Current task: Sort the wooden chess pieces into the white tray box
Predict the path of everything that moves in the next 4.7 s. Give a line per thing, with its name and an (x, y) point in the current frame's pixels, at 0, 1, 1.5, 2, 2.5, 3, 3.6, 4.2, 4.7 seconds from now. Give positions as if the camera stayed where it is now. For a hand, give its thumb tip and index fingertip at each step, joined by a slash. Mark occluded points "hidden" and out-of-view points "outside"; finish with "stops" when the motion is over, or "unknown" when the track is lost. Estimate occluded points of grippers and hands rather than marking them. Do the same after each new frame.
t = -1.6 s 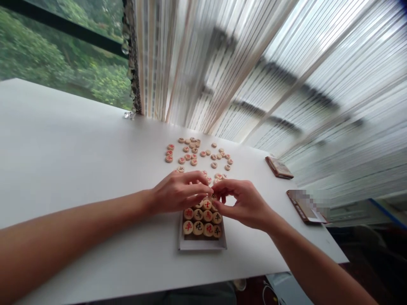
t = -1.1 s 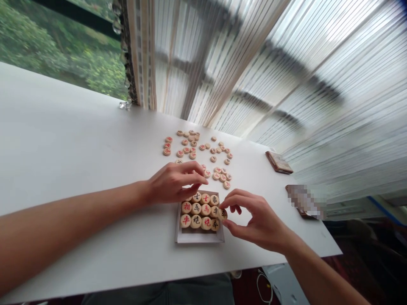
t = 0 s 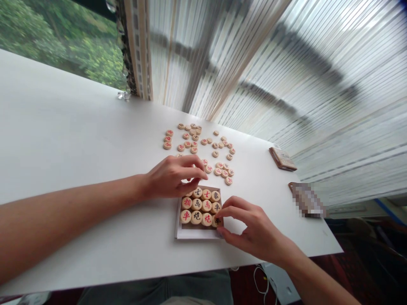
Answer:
wooden chess piece with red 兵: (228, 180) (228, 180) (228, 180) (228, 180) (228, 180) (229, 180) (225, 168) (199, 155) (203, 156)
left hand: (198, 177)/(207, 182) (194, 164)/(200, 165) (193, 158)/(197, 160) (188, 150)/(192, 151) (188, 151)/(192, 153) (189, 152)/(192, 153) (193, 157)/(198, 159) (204, 158)/(202, 157) (204, 161)/(205, 157)
right hand: (221, 227)/(215, 222) (233, 151)/(231, 152) (231, 154)/(230, 157) (239, 150)/(233, 152) (230, 171)/(229, 170) (229, 183)/(229, 181) (222, 171)/(224, 170) (200, 156)/(199, 154) (205, 158)/(206, 153)

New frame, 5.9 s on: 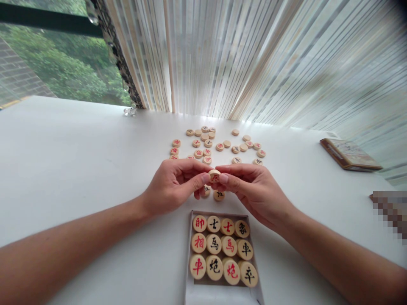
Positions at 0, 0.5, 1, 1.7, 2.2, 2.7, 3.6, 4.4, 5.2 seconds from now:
wooden chess piece with red 兵: (214, 176) (215, 176) (219, 182) (217, 181) (219, 184) (218, 184) (216, 180) (216, 178) (220, 187)
left hand: (216, 179)/(217, 176) (220, 185)/(216, 171) (222, 194)/(219, 181) (222, 193)/(216, 178) (221, 196)/(220, 187) (223, 197)/(219, 183) (215, 182)/(214, 169) (216, 181)/(218, 177) (218, 195)/(223, 184)
right hand: (217, 178)/(215, 169) (216, 179)/(210, 171) (210, 199)/(216, 180) (214, 191)/(213, 176) (209, 195)/(214, 189) (212, 191)/(214, 192) (216, 190)/(215, 177) (218, 178)/(211, 190) (205, 201)/(222, 201)

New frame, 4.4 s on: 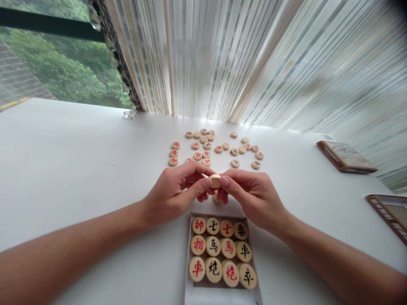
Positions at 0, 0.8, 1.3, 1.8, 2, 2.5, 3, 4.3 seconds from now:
wooden chess piece with red 兵: (215, 180) (220, 189) (218, 190) (219, 190) (218, 186) (219, 199) (235, 232) (191, 304)
left hand: (215, 184)/(217, 179) (218, 197)/(222, 186) (219, 200)/(221, 186) (221, 199)/(222, 186) (216, 193)/(221, 185) (213, 205)/(224, 205) (208, 206)/(223, 208) (204, 204)/(220, 209)
right hand: (217, 181)/(210, 192) (205, 204)/(221, 203) (213, 187)/(227, 208) (215, 189)/(225, 207) (216, 191)/(213, 193) (218, 216)/(211, 200) (232, 244)/(232, 235) outside

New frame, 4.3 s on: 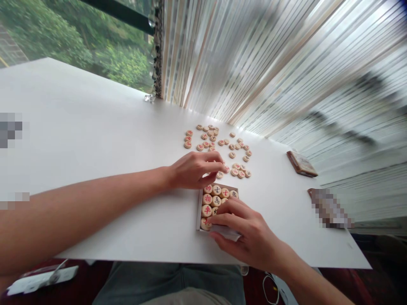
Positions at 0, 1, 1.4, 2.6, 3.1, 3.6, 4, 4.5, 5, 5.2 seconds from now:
right hand: (214, 231)/(208, 225) (211, 235)/(205, 232) (208, 234)/(205, 233) (213, 236)/(206, 230) (218, 234)/(212, 234) (208, 222)/(214, 228) stops

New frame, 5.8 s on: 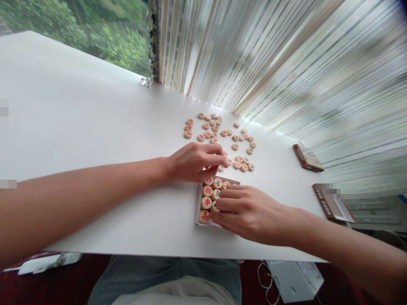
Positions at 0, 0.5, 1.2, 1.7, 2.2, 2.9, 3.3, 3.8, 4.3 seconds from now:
wooden chess piece with red 兵: (244, 167) (244, 167) (244, 167) (244, 167) (244, 167) (244, 167) (243, 167) (244, 166) (235, 160)
left hand: (216, 163)/(225, 170) (216, 163)/(225, 170) (216, 163)/(225, 170) (216, 163)/(225, 170) (214, 153)/(222, 157) (212, 145)/(219, 147) stops
right hand: (214, 216)/(222, 224) (212, 218)/(221, 224) (211, 217)/(217, 222) (218, 216)/(221, 222) (260, 151)/(259, 156) (242, 170)/(245, 167) (241, 169)/(241, 167) (242, 170)/(242, 167) (231, 163)/(231, 159)

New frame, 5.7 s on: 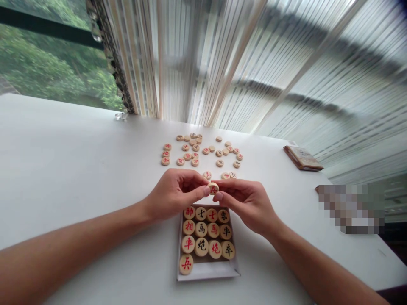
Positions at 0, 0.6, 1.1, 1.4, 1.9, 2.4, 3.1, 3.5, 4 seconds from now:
wooden chess piece with red 兵: (213, 188) (214, 190) (214, 190) (215, 186) (217, 189) (215, 186) (215, 187) (216, 189) (215, 196)
left hand: (213, 192)/(212, 191) (213, 194)/(212, 192) (214, 195)/(215, 192) (214, 192)/(218, 187) (217, 193)/(221, 188) (216, 191)/(219, 187) (218, 195)/(218, 182) (217, 198)/(220, 186) (216, 204)/(224, 195)
right hand: (213, 199)/(210, 185) (215, 192)/(212, 187) (214, 193)/(212, 185) (214, 196)/(215, 184) (213, 198)/(214, 186) (215, 193)/(212, 185) (214, 193)/(212, 193) (213, 204)/(213, 189) (208, 205)/(217, 199)

